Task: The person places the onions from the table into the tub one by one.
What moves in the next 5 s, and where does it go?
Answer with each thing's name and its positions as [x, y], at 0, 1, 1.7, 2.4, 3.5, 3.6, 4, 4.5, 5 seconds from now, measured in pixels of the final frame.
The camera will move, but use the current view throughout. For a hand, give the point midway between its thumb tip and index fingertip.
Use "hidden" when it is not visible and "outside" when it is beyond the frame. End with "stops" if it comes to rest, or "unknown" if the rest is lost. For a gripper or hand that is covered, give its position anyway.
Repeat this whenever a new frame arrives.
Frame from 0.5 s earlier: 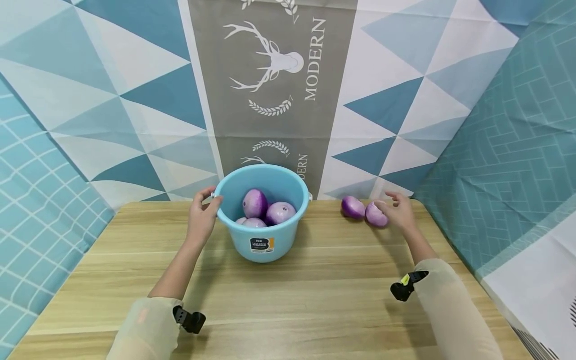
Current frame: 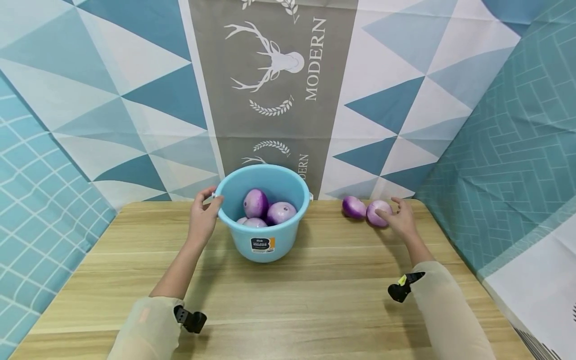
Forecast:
large pale purple onion: [379, 213] [378, 211] [385, 211] [385, 206] [379, 199] [378, 198] [372, 193] [364, 190] [354, 185]
right hand: [383, 205] [375, 210] [382, 209] [383, 203] [377, 191] [376, 190] [368, 186] [359, 183] [348, 177]

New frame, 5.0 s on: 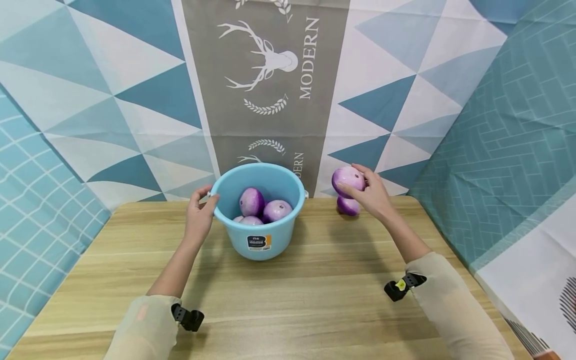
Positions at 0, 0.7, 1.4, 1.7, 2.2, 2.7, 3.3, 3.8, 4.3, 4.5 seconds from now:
large pale purple onion: [348, 182] [327, 176] [296, 176] [290, 177] [277, 182] [266, 183] [258, 186] [260, 204] stops
right hand: [342, 175] [319, 170] [289, 170] [282, 171] [268, 176] [257, 178] [248, 182] [251, 182] [277, 174] [286, 172]

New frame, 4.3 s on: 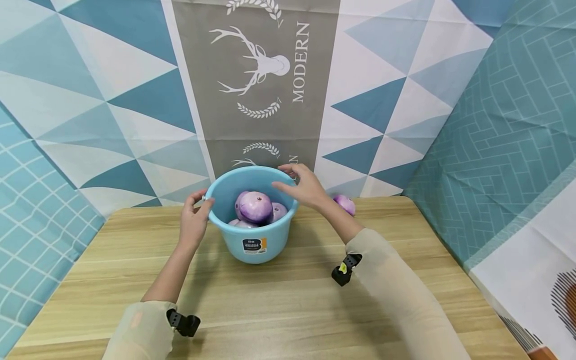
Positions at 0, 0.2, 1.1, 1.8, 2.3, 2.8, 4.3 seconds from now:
right hand: [271, 177] [280, 175] [329, 182] [345, 192] [345, 199] [343, 204] [346, 205]

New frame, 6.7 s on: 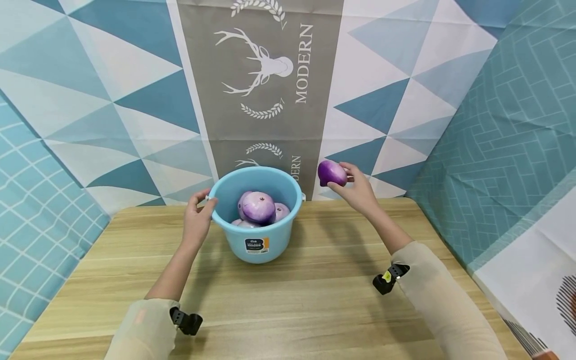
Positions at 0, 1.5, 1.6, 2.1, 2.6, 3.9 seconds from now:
small dark purple onion: [332, 174] [295, 164] [293, 165] [279, 166] [270, 169] [270, 189]
right hand: [331, 173] [293, 163] [290, 163] [276, 165] [267, 168] [284, 173]

